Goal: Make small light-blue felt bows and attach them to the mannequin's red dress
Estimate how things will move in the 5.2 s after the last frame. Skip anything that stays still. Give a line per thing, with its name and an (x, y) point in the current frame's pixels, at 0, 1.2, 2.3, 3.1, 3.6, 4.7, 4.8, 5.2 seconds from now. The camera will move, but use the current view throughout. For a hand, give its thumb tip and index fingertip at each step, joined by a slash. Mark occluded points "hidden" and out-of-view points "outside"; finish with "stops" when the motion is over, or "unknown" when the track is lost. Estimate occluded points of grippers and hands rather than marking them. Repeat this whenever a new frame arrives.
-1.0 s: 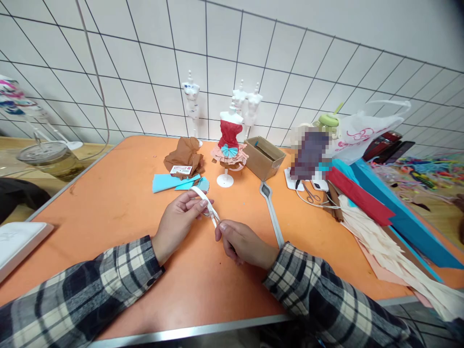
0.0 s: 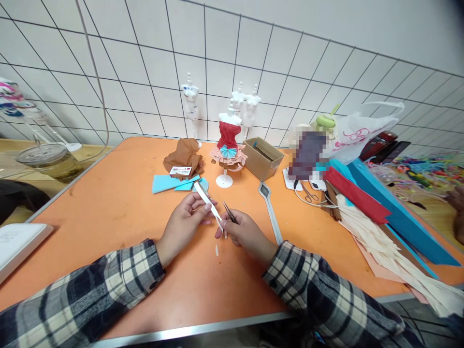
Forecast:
black thread snips: (231, 215) (235, 213) (221, 221) (220, 221) (220, 222) (221, 224) (223, 225) (251, 245)
thin white tape strip: (219, 221) (217, 231) (218, 231) stops
left hand: (215, 204)/(212, 200) (215, 211)/(207, 188) (217, 214)/(211, 193) (218, 218)/(212, 192) (218, 218)/(212, 193) (219, 221)/(211, 191) (219, 222)/(211, 190) (219, 222)/(209, 184)
right hand: (220, 222)/(224, 224) (234, 213)/(226, 218) (225, 224)/(221, 237) (222, 225)/(222, 235) (222, 224)/(221, 237) (222, 222)/(221, 237) (224, 222)/(223, 237) (240, 252)/(248, 259)

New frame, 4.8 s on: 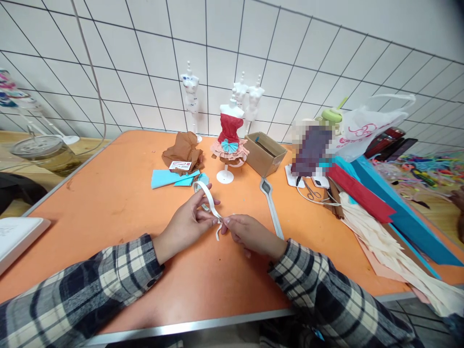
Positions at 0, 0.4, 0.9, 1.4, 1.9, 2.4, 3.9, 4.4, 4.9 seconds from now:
white double-sided tape roll: (206, 196) (210, 194) (219, 206) (212, 202) (210, 203) (207, 193) (207, 198) (203, 195) (206, 197)
black thread snips: (223, 221) (251, 242) (237, 213) (232, 216) (235, 213) (238, 215) (223, 222) stops
left hand: (219, 218)/(212, 186) (219, 218)/(209, 180) (227, 229)/(219, 187) (220, 212)/(211, 182) (225, 223)/(208, 180) (221, 214)/(202, 175) (222, 221)/(205, 179) (220, 219)/(204, 176) (222, 221)/(207, 179)
right hand: (224, 218)/(223, 234) (240, 250)/(249, 257) (225, 221)/(228, 225) (222, 225)/(227, 228) (222, 222)/(225, 226) (228, 213)/(224, 205) (225, 220)/(227, 235) (227, 224)/(229, 229) (224, 225)/(223, 231)

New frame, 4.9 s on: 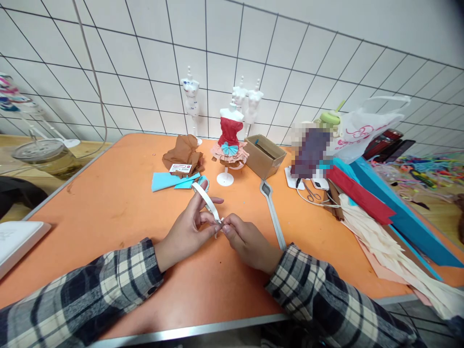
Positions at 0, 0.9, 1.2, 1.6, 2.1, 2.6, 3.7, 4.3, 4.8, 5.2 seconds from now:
white double-sided tape roll: (207, 200) (206, 200) (206, 200) (206, 197) (199, 192) (208, 204) (209, 202) (203, 198) (196, 192) (188, 187)
black thread snips: (223, 222) (224, 222) (224, 223) (226, 220) (244, 212) (238, 217) (233, 224) (238, 217) (238, 216) (249, 208)
thin white tape strip: (217, 231) (219, 232) (218, 233) (215, 229) (209, 225) (215, 243) (223, 244) (231, 232) (222, 221) (223, 208)
left hand: (223, 224)/(208, 182) (223, 225)/(204, 181) (225, 226)/(204, 181) (216, 209)/(203, 180) (209, 197)/(192, 175) (220, 212)/(206, 184) (223, 218)/(208, 184) (219, 214)/(203, 181) (211, 204)/(197, 178) (207, 201)/(189, 171)
right hand: (225, 228)/(223, 233) (224, 226)/(225, 234) (224, 227)/(225, 235) (227, 222)/(229, 231) (232, 216)/(229, 220) (221, 226)/(226, 227) (223, 234)/(223, 230) (229, 231)/(226, 222) (225, 230)/(223, 223) (238, 215)/(233, 213)

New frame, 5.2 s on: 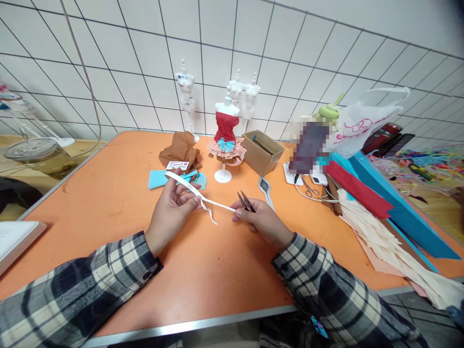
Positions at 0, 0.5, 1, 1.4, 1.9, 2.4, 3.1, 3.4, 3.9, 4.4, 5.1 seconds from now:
white double-sided tape roll: (183, 184) (195, 191) (200, 197) (202, 200) (203, 200) (204, 201) (205, 204) (206, 209) (211, 200) (223, 201) (211, 200)
black thread snips: (246, 204) (232, 226) (225, 226) (221, 222) (220, 222) (222, 222) (233, 219) (237, 216) (220, 221) (244, 209) (229, 184)
thin white tape strip: (220, 205) (219, 213) (228, 210) (238, 212) (235, 213) (232, 211) (226, 220) (223, 224) (225, 234) (228, 245) (227, 238)
left hand: (204, 198)/(185, 168) (210, 203)/(199, 178) (216, 211)/(204, 183) (217, 212)/(204, 185) (217, 216)/(205, 186) (217, 216)/(207, 188) (217, 216)/(211, 187) (219, 225)/(215, 193) (214, 213)/(209, 187) (220, 215)/(220, 196) (221, 214)/(222, 206)
right hand: (235, 212)/(231, 209) (231, 212)/(225, 229) (225, 219)/(222, 234) (223, 221)/(222, 234) (221, 222)/(223, 235) (222, 223)/(228, 235) (221, 228)/(223, 227) (229, 222)/(232, 226) (224, 220)/(224, 236) (231, 212)/(234, 217) (214, 191)/(216, 186)

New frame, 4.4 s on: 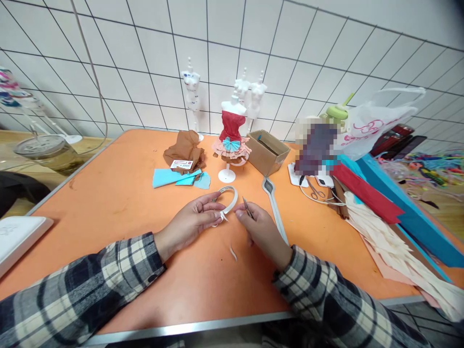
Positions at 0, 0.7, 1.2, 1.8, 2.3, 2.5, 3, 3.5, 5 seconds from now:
white double-sided tape roll: (227, 201) (215, 200) (210, 197) (211, 200) (204, 194) (206, 195) (206, 195) (206, 196) (210, 193)
black thread snips: (248, 210) (234, 184) (235, 209) (239, 200) (221, 212) (221, 213) (221, 212) (221, 214) (247, 196)
thin white tape strip: (231, 246) (230, 239) (231, 236) hidden hidden hidden (230, 196) (239, 211) (224, 213)
left hand: (223, 215)/(223, 196) (225, 214)/(226, 207) (222, 209)/(223, 195) (222, 214)/(223, 198) (218, 205)/(215, 191) (219, 208)/(217, 193) (220, 210)/(217, 192) (218, 210)/(213, 188) (214, 209)/(209, 178)
right hand: (235, 213)/(238, 218) (218, 190)/(220, 186) (225, 216)/(226, 215) (233, 205)/(237, 204) (223, 216)/(229, 232) (224, 216)/(226, 230) (221, 217)/(222, 224) (219, 219)/(221, 227) (233, 203)/(234, 201)

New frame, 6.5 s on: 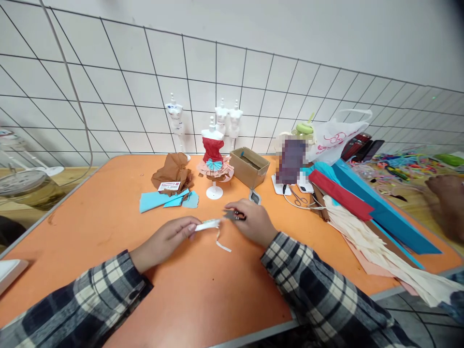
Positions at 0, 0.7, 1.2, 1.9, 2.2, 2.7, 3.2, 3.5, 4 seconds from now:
white double-sided tape roll: (207, 225) (203, 226) (203, 230) (188, 208) (196, 223) (196, 222) (196, 223) (197, 219) (204, 220)
black thread snips: (235, 215) (250, 212) stops
thin white tape strip: (221, 244) (206, 247) (210, 249) (195, 222) (271, 218) (267, 213) (262, 208) (260, 204) (260, 204)
left hand: (196, 226)/(201, 232) (202, 238)/(210, 242) (206, 239)/(204, 247) (186, 222)/(182, 233) (197, 227)/(190, 241) (198, 230)/(189, 242) (198, 230)/(190, 242) (197, 227)/(193, 238) (201, 231)/(200, 242)
right hand: (231, 216)/(226, 209) (215, 234)/(207, 232) (216, 235)/(215, 238) (238, 213)/(234, 217) (260, 206)/(254, 196) (263, 208)/(257, 203) (258, 208)/(260, 203) (258, 198)/(262, 189) (207, 233)/(217, 218)

